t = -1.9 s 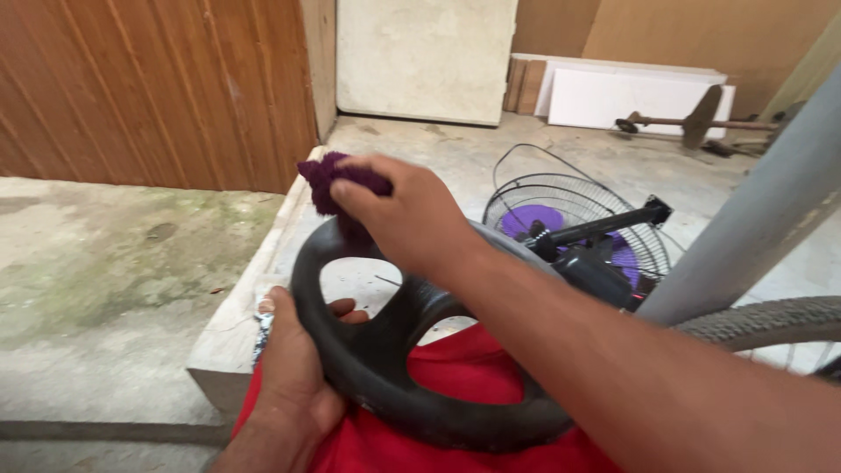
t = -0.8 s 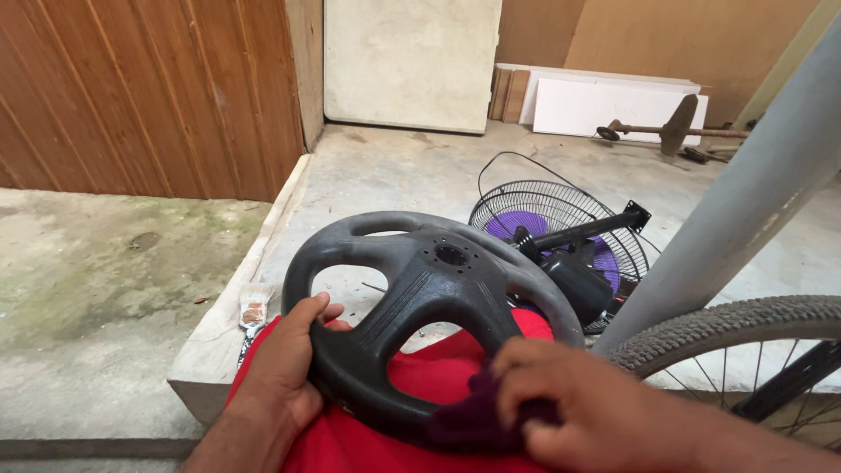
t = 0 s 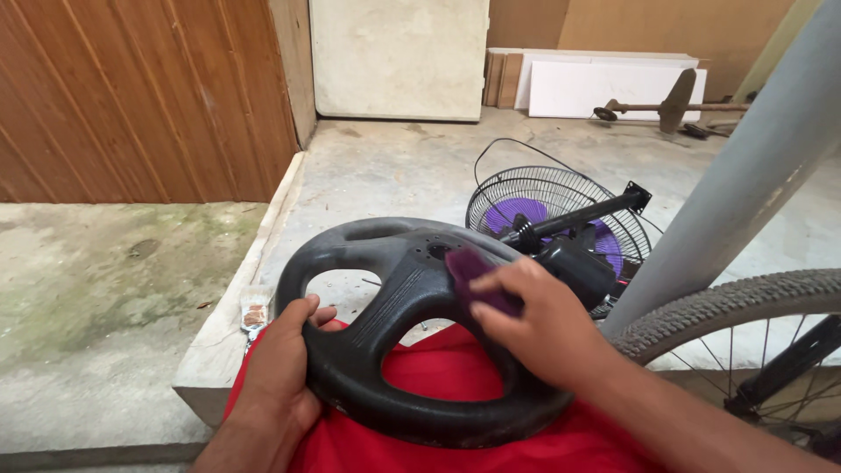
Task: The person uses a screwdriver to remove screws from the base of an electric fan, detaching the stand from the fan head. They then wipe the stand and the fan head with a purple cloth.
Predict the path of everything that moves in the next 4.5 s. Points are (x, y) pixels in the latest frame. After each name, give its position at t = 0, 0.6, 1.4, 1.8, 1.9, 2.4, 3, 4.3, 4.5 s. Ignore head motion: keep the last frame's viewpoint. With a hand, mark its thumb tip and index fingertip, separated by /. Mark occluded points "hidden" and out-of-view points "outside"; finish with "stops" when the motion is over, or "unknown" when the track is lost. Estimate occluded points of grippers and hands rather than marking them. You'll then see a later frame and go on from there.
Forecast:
black round five-spoke fan base: (431, 292) (430, 289) (424, 287) (437, 282) (444, 272) (445, 228) (426, 266) (438, 284) (442, 281)
purple cloth: (476, 280) (392, 227) (460, 248) (519, 320) (538, 305) (541, 237) (531, 216) (464, 212) (470, 213)
left hand: (310, 298)/(332, 310) (312, 303)/(330, 313) (311, 304)/(328, 314) (315, 304)/(333, 308) (313, 304)/(333, 304) (297, 255)/(259, 244) (391, 163)/(363, 205) (441, 216)/(363, 219) (444, 217)/(364, 212)
right hand: (480, 316)/(478, 292) (399, 233)/(388, 220) (490, 285)/(473, 261) (525, 352)/(532, 321) (524, 324)/(542, 303) (509, 232)/(499, 240) (521, 229)/(521, 208) (540, 108)/(498, 143) (525, 93)/(492, 126)

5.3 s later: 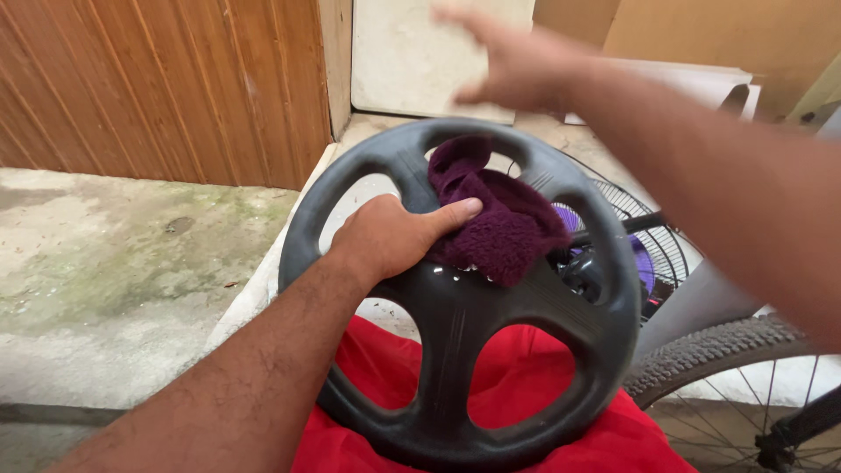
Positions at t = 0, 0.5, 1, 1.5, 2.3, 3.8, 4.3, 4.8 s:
black round five-spoke fan base: (463, 282) (460, 279) (456, 283) (454, 285) (449, 285) (465, 259) (453, 279) (458, 274)
purple cloth: (497, 217) (478, 198) (536, 157) (550, 187) (482, 213) (566, 97) (528, 209) (476, 134)
left hand: (469, 210)/(397, 227) (423, 196)/(402, 225) (420, 203)/(396, 232) (417, 208)/(393, 237) (401, 192)/(394, 227) (407, 188)/(394, 230) (448, 226)/(390, 262) (454, 229)/(384, 260)
right hand: (448, 109)/(445, 32) (500, 197)/(484, 183) (538, 158)/(538, 158) (532, 211)/(527, 184) (476, 252)/(459, 224) (578, 84)/(572, 82) (531, 202)/(530, 205) (481, 132)/(476, 106)

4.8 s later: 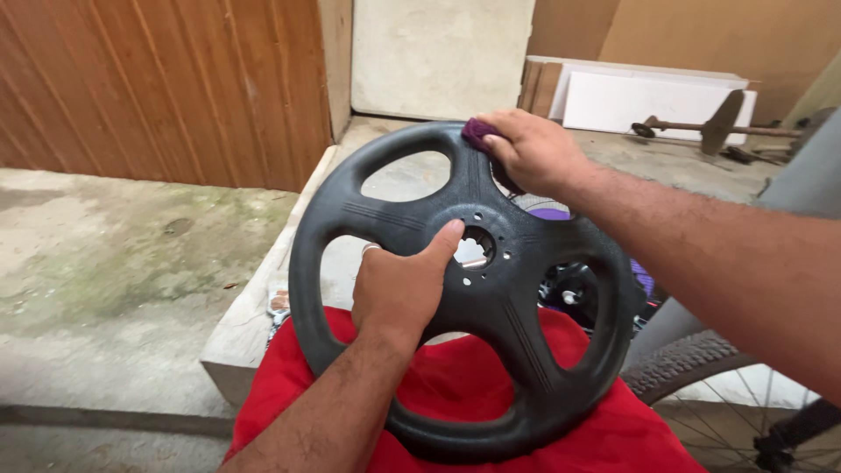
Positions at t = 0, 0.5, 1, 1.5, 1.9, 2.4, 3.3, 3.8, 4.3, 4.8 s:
purple cloth: (482, 137) (601, 242) (517, 149) (348, 151) (400, 146) (411, 152) (410, 151) (342, 212) (448, 180) (357, 143)
left hand: (459, 228)/(390, 260) (454, 230)/(396, 257) (453, 232)/(388, 257) (455, 228)/(383, 251) (458, 229)/(387, 254) (462, 233)/(398, 254) (404, 149)/(382, 138) (304, 224)/(294, 238) (469, 192)/(440, 160) (323, 133)/(315, 125)
right hand: (485, 136)/(480, 112) (603, 223)/(598, 235) (509, 113)/(518, 135) (346, 134)/(343, 125) (408, 117)/(415, 112) (503, 106)/(520, 158) (503, 107)/(528, 160) (504, 111)/(526, 159) (510, 118)/(536, 151) (506, 119)/(533, 153)

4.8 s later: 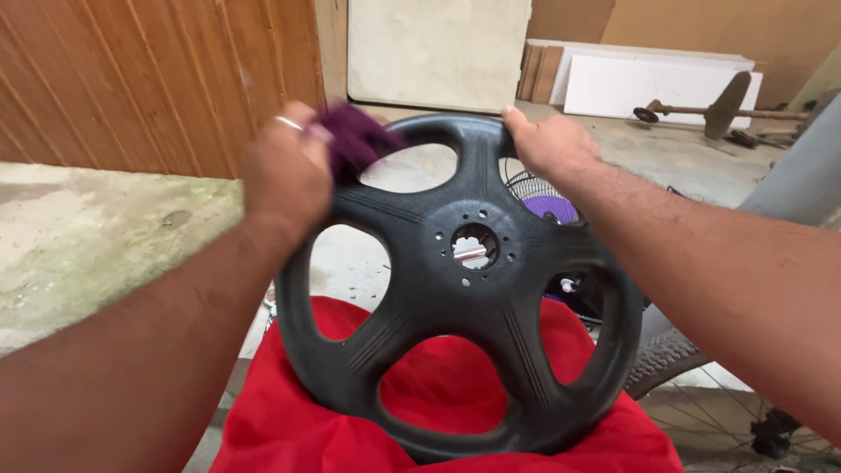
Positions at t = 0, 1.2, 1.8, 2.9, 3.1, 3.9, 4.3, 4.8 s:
black round five-spoke fan base: (465, 269) (505, 266) (494, 269) (494, 281) (506, 280) (435, 247) (449, 256) (443, 254)
purple cloth: (351, 142) (330, 289) (362, 184) (336, 233) (336, 262) (319, 103) (330, 108) (280, 141)
left hand: (316, 132)/(308, 124) (334, 329)/(324, 282) (355, 198)/(348, 154) (345, 255)/(322, 264) (349, 283)/(332, 294) (333, 120)/(321, 105) (340, 110)/(316, 128) (295, 142)/(280, 155)
right hand: (507, 111)/(537, 146) (557, 123)/(576, 166) (544, 121)/(563, 166) (542, 128)/(566, 155) (559, 127)/(590, 159) (589, 120)/(563, 161) (483, 74)/(498, 95) (480, 81)/(492, 97)

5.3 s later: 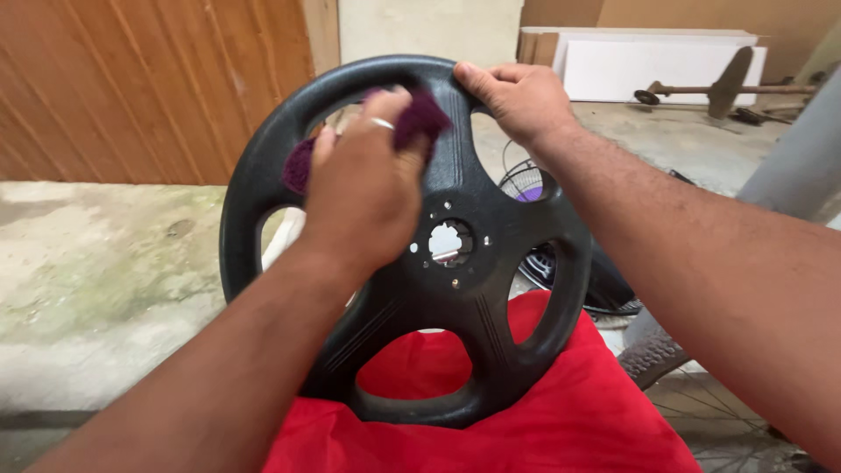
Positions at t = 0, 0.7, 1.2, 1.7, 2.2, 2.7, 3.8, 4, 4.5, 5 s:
black round five-spoke fan base: (427, 243) (427, 245) (430, 244) (432, 244) (426, 244) (426, 237) (383, 244) (373, 265) (379, 248) (373, 285)
purple cloth: (401, 129) (392, 250) (381, 232) (392, 242) (369, 97) (369, 107) (452, 320) (516, 264) (463, 194) (551, 210)
left hand: (409, 140)/(391, 105) (442, 290)/(411, 213) (420, 258)/(396, 197) (442, 280)/(410, 202) (369, 27)/(350, 45) (368, 36)/(355, 64) (311, 125)/(304, 134) (272, 157)/(273, 166) (236, 182)/(240, 196) (227, 274)/(233, 283)
right hand: (458, 73)/(471, 91) (458, 81)/(470, 95) (458, 81)/(470, 94) (457, 80)/(469, 95) (467, 85)/(471, 91) (358, 142)/(389, 38) (493, 313)/(481, 291) (548, 251)/(532, 241) (519, 155)/(523, 158) (569, 149)/(578, 132)

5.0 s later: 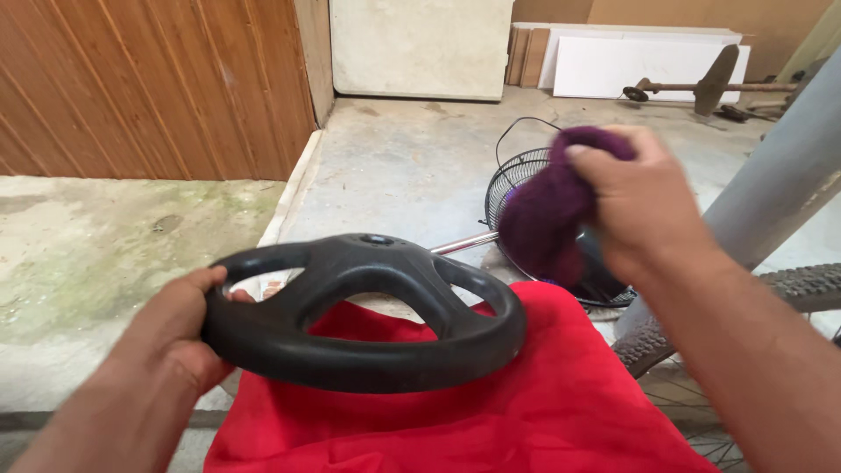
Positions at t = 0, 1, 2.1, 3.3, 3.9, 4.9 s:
black round five-spoke fan base: (371, 282) (375, 268) (426, 177) (351, 210) (354, 215) (359, 217)
purple cloth: (555, 208) (371, 337) (534, 279) (503, 180) (369, 262) (357, 289)
left hand: (219, 271)/(226, 280) (253, 273)/(258, 287) (393, 107)/(368, 108) (322, 140)/(310, 146) (337, 139)/(322, 161) (327, 152)/(299, 169)
right hand: (575, 145)/(583, 128) (366, 328)/(363, 317) (564, 244)/(553, 229) (521, 135)/(493, 133) (387, 285)/(362, 253) (360, 258)/(353, 256)

